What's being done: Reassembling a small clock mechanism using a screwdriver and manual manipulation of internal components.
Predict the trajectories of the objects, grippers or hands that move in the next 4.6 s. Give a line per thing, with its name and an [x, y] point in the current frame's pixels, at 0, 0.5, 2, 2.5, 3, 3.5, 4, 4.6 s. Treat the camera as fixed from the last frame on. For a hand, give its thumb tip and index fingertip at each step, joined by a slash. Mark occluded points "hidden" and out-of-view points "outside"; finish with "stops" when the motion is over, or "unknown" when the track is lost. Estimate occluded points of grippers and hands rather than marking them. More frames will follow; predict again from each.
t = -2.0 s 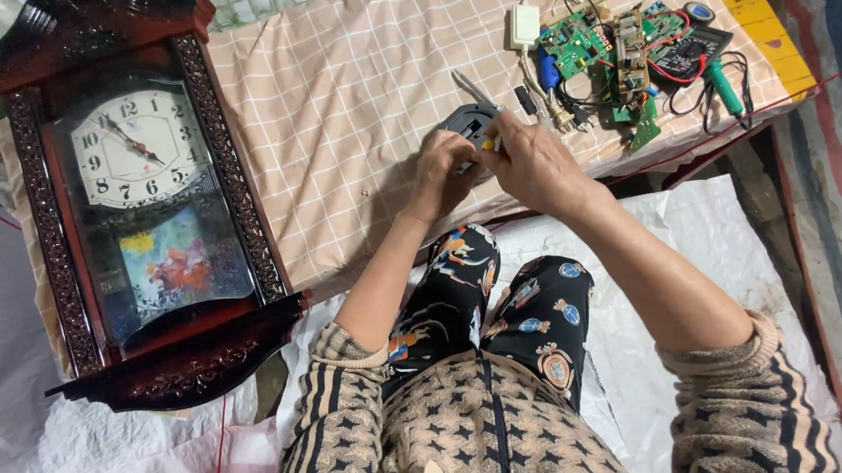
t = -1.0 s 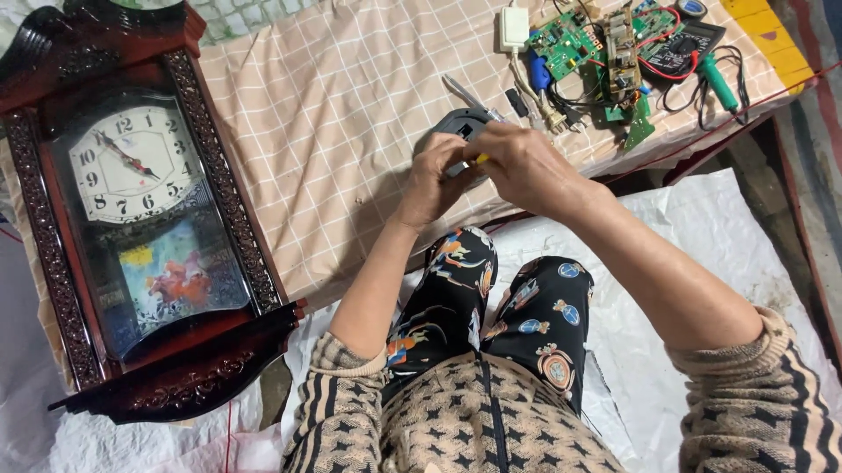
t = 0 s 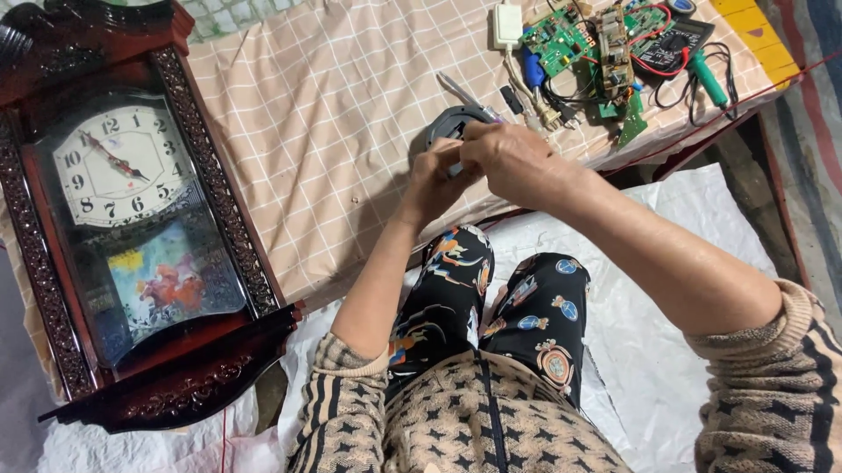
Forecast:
small round black clock: [455, 137] [453, 138] [453, 139] [476, 139] [472, 140] [464, 142] stops
yellow-handled screwdriver: [460, 167] [457, 166] hidden hidden hidden hidden [499, 145] hidden
left hand: [486, 164]/[479, 168] [479, 171]/[476, 165] [471, 167]/[478, 174] [470, 164]/[449, 117] [471, 164]/[448, 128] [472, 171]/[444, 107] [487, 175]/[438, 102] [479, 169]/[436, 106]
right hand: [476, 161]/[469, 170] [484, 160]/[474, 168] [469, 118]/[451, 114] [437, 162]/[420, 165] [423, 160]/[406, 160] [442, 129]/[428, 125] [476, 113]/[480, 116] [484, 110]/[484, 116]

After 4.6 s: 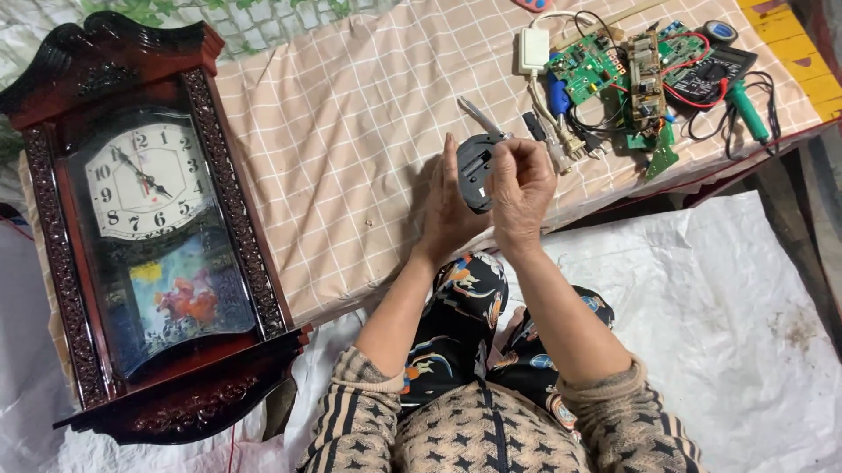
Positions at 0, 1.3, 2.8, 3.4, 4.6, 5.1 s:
small round black clock: [480, 171] [484, 167] [455, 150] [457, 148] [443, 147] [441, 140]
yellow-handled screwdriver: hidden hidden [473, 149] [456, 163] hidden hidden
left hand: [495, 195]/[452, 132] [494, 202]/[461, 125] [483, 187]/[422, 106] [480, 187]/[418, 108] [461, 178]/[457, 175] [460, 168]/[452, 180]
right hand: [501, 142]/[500, 148] [482, 153]/[473, 153] [483, 145]/[452, 135] [460, 160]/[432, 163] [436, 131]/[448, 130] [449, 157]/[458, 152]

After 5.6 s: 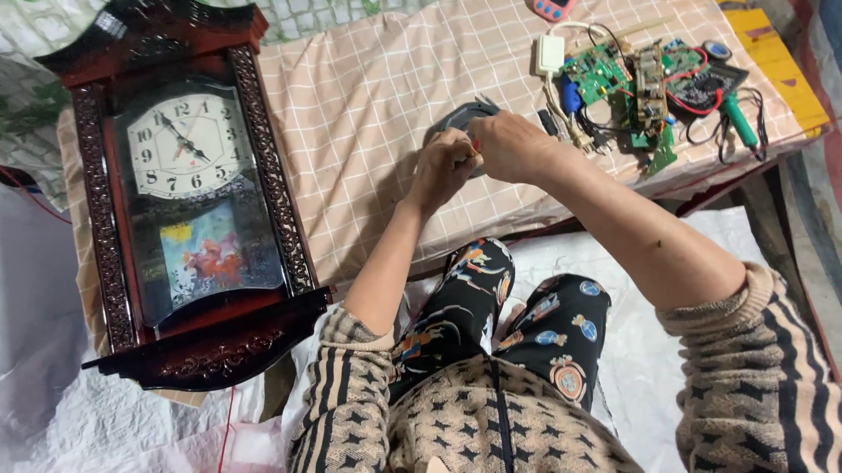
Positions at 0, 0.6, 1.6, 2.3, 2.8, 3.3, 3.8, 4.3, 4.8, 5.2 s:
yellow-handled screwdriver: [474, 150] [479, 148] [475, 157] [481, 157] hidden hidden hidden [479, 144] [481, 138] [480, 133]
left hand: [478, 160]/[476, 157] [480, 157]/[475, 156] [485, 174]/[472, 157] [489, 168]/[479, 165] [482, 179]/[474, 143] [481, 158]/[480, 163] [483, 162]/[482, 158] [486, 159]/[484, 158] stops

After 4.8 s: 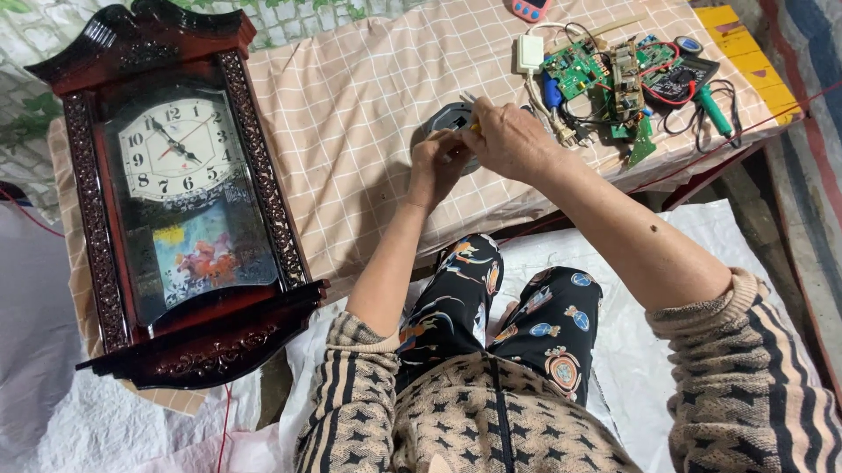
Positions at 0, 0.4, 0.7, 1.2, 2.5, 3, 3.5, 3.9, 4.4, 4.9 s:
left hand: [475, 150]/[476, 145] [474, 145]/[476, 144] [471, 141]/[470, 152] [471, 163]/[473, 168] [472, 160]/[475, 165] [478, 156]/[473, 162] [480, 156]/[466, 174] [471, 164]/[469, 169] [474, 164]/[465, 170] [470, 157]/[460, 172]
right hand: [470, 136]/[480, 128] [472, 131]/[474, 129] [449, 144]/[457, 116] [473, 95]/[453, 90] [476, 93]/[457, 109] [459, 93]/[443, 103] [444, 110]/[431, 124] [474, 97]/[450, 102] [459, 108]/[447, 111] [436, 115]/[425, 124]

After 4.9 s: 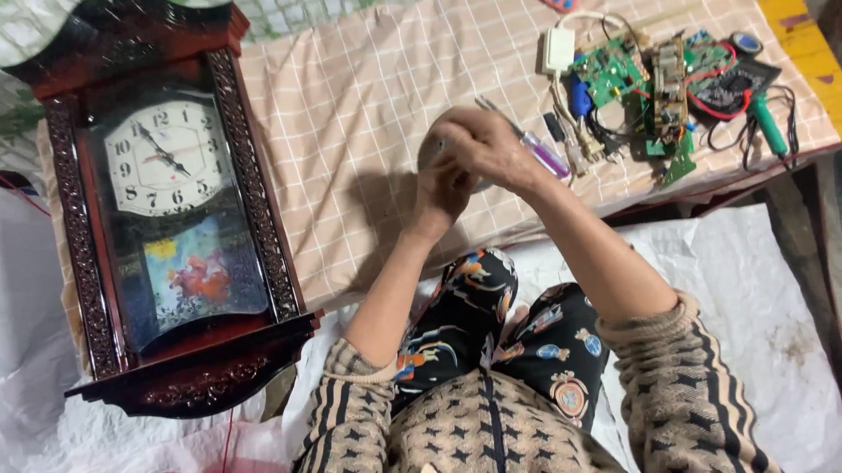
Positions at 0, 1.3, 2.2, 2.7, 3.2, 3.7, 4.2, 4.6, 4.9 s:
small round black clock: [458, 154] [463, 150] [459, 150] [460, 153] [464, 156] [482, 145] [457, 150] [479, 151] [459, 143]
right hand: [440, 125]/[429, 133] [453, 111]/[435, 128] [458, 111]/[439, 121] [470, 108]/[456, 110] [430, 116]/[419, 140] [440, 121]/[423, 139] [456, 113]/[439, 123] [439, 135]/[425, 139] [471, 115]/[448, 121]

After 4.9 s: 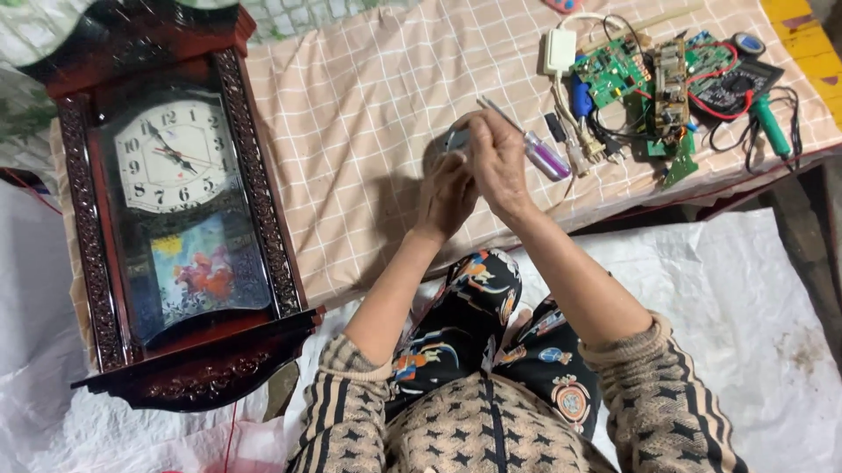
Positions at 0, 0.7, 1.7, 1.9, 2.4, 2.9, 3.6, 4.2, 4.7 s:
small round black clock: [463, 148] [492, 149] [498, 147] [496, 149] [511, 155] [509, 154] [515, 171] [511, 177] [515, 192]
yellow-handled screwdriver: hidden hidden [613, 132] [557, 229] hidden hidden [540, 229] [536, 237] [537, 228]
left hand: [482, 174]/[475, 182] [482, 180]/[479, 179] [516, 189]/[500, 118] [509, 182]/[493, 115] [517, 186]/[514, 120] [517, 195]/[514, 122] [530, 199]/[518, 121] [518, 204]/[513, 129] [523, 237]/[532, 151]
right hand: [473, 121]/[452, 126] [455, 125]/[433, 136] [600, 141]/[589, 137] [542, 173]/[537, 168] [532, 176]/[541, 159] [528, 173]/[538, 161] [539, 167]/[526, 181] [527, 178]/[518, 179] [545, 178]/[515, 179]

